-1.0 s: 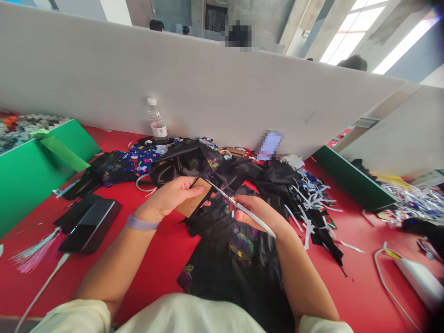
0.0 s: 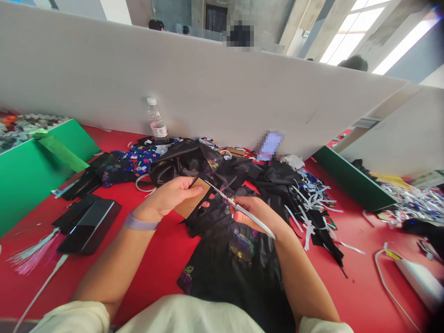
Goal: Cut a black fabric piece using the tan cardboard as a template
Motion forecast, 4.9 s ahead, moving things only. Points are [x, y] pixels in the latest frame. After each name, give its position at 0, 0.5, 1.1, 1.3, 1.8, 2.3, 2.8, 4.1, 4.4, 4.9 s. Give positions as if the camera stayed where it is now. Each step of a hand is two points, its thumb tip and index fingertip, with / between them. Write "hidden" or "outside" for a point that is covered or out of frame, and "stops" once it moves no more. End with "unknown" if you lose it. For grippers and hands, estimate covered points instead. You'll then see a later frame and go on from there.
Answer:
left hand: [208, 191]/[212, 192] [208, 191]/[211, 192] [207, 191]/[212, 193] [210, 194]/[215, 196] [210, 194]/[215, 196] [209, 194]/[214, 197] [208, 193]/[214, 197] stops
right hand: [234, 216]/[242, 218] [233, 218]/[242, 218] [231, 219]/[237, 218] [231, 219]/[233, 217] [234, 216]/[231, 217] [233, 216]/[235, 219] [233, 218]/[234, 218] [233, 217]/[232, 218] [229, 216]/[229, 217] [231, 214]/[227, 217]

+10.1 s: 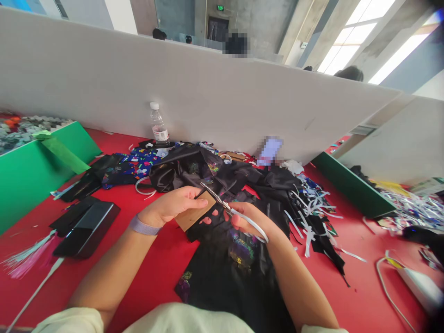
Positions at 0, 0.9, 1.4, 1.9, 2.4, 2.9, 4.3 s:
white-handled scissors: [230, 210] [230, 210] [229, 209] [228, 209] [232, 202] [231, 198] [234, 201]
tan cardboard template with black fabric piece: [196, 211] [198, 213] [197, 213] [197, 214] [198, 211] [203, 195] [209, 195]
left hand: [214, 203]/[217, 208] [214, 205]/[218, 209] [214, 205]/[219, 209] [214, 206]/[219, 210] [213, 201]/[218, 203] [206, 181]/[212, 178] [217, 195]/[214, 185]
right hand: [234, 218]/[230, 224] [235, 217]/[229, 223] [231, 216]/[222, 222] [233, 216]/[225, 223] [233, 202]/[225, 213] [215, 205]/[219, 198] [218, 206]/[224, 199]

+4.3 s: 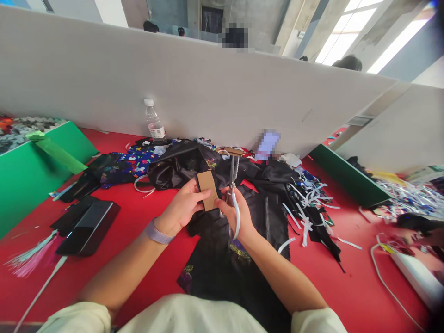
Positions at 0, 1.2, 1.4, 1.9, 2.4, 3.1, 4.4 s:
white-handled scissors: [232, 195] [217, 205] [215, 205] [216, 210] [214, 212] [218, 206] [223, 205]
tan cardboard template with black fabric piece: [207, 191] [187, 173] [188, 173] [191, 175] [196, 180] [193, 177] [192, 176]
left hand: [215, 190]/[212, 181] [193, 172]/[189, 162] [194, 172]/[189, 163] [197, 174]/[190, 167] [203, 179]/[195, 172] [199, 176]/[194, 169] [196, 175]/[192, 168]
right hand: [216, 200]/[222, 194] [217, 201]/[207, 212] [216, 202]/[207, 213] [222, 196]/[205, 210] [219, 197]/[204, 212] [221, 197]/[210, 213] [225, 198]/[216, 215]

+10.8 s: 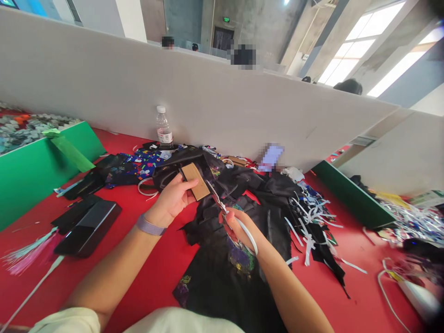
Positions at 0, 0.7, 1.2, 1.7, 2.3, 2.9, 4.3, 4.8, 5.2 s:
tan cardboard template with black fabric piece: [196, 182] [198, 183] [198, 183] [201, 185] [202, 186] [201, 185] [203, 188] stops
left hand: [202, 181]/[198, 172] [203, 183]/[200, 174] [203, 182]/[200, 173] [205, 185]/[201, 176] [207, 186]/[203, 177] [206, 185]/[202, 176] [209, 188]/[206, 178] stops

